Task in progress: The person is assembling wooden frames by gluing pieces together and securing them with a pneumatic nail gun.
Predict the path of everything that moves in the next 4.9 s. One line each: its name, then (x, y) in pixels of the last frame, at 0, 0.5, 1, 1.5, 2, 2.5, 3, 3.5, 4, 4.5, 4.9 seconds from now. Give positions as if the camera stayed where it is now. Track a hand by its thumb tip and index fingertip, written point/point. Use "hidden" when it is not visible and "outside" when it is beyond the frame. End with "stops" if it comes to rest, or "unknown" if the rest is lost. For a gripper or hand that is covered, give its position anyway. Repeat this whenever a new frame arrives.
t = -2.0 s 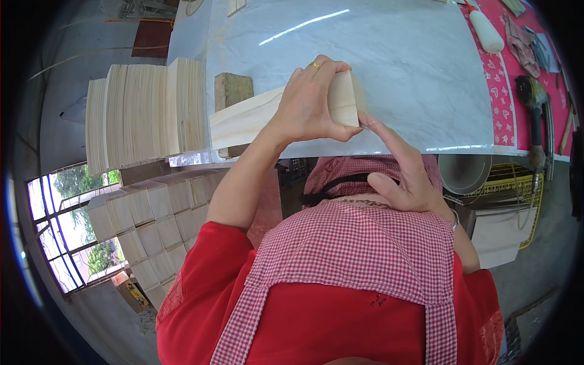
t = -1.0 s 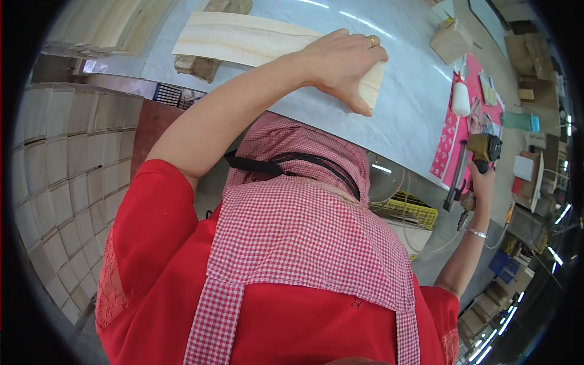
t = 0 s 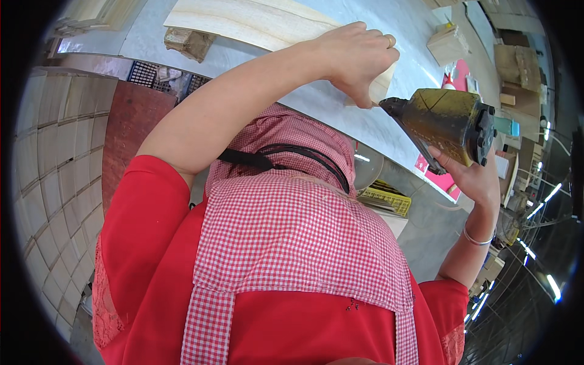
long wooden plank: (281, 27) (282, 32) (280, 33) (279, 34) (327, 13) (322, 61) (312, 68) (314, 64) (325, 58) (343, 55) (340, 55)
short wooden end piece: hidden hidden hidden hidden (451, 50) (451, 50) (451, 54) (434, 107) (403, 121) (398, 110) (395, 108)
pneumatic nail gun: (445, 128) (454, 99) (456, 92) (458, 84) (453, 147) (455, 157) stops
left hand: (363, 97)/(382, 60) (362, 97)/(364, 55) unknown
right hand: (432, 153)/(444, 128) (444, 124)/(453, 102) unknown

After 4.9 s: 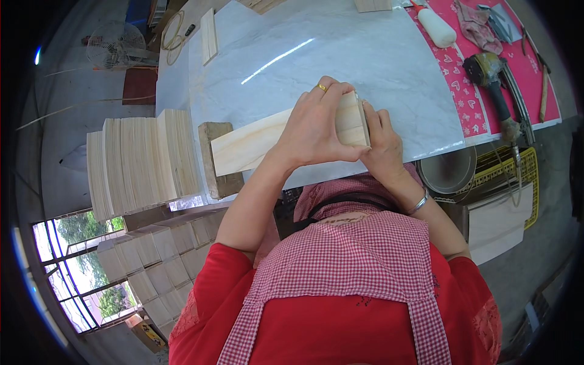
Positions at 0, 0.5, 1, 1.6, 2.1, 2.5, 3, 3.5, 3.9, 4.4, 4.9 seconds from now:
long wooden plank: (287, 135) (286, 135) (286, 136) (285, 136) (286, 136) (284, 136) (286, 133) (291, 129) (294, 118) (297, 114) (297, 114)
pneumatic nail gun: (493, 85) (493, 85) (493, 85) (493, 85) (493, 85) (493, 85) (493, 85) (495, 76) (496, 68) (440, 117) (432, 113)
left hand: (358, 147)/(349, 90) (357, 149)/(349, 90) (357, 149)/(349, 92) (359, 150)/(347, 91) (359, 149)/(347, 92) (357, 150)/(345, 94) (358, 147)/(346, 90) (369, 142)/(357, 88) (371, 135)/(361, 84) (374, 130)/(362, 85) (375, 132)/(363, 88)
right hand: (361, 137)/(365, 102) (362, 137)/(365, 102) (349, 151)/(365, 91) (360, 184)/(369, 132) (363, 181)/(370, 143) (352, 156)/(370, 100) (396, 182)/(397, 142) (497, 96)/(508, 75) (500, 95)/(505, 83) (464, 154)/(456, 105) (457, 147)/(446, 103)

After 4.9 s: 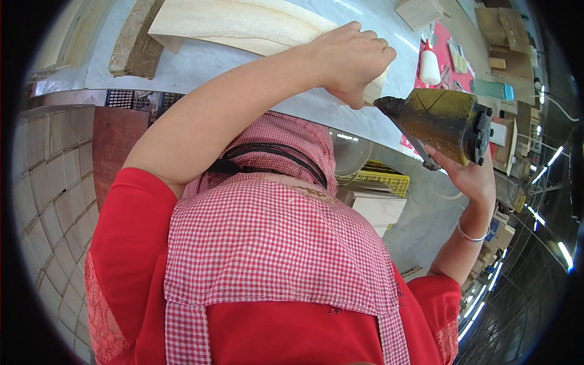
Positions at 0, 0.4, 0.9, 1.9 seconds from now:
long wooden plank: (272, 27) (273, 30) (270, 34) (279, 59)
short wooden end piece: (169, 43) (169, 45) (168, 48) outside
pneumatic nail gun: (440, 126) (447, 98) (442, 86) (443, 124)
left hand: (354, 97)/(377, 61) (358, 101)/(362, 56) (357, 106)/(361, 59) (310, 73)/(311, 54)
right hand: (429, 153)/(438, 124) (441, 121)/(448, 99) (436, 107)/(444, 92) (430, 142)/(449, 131)

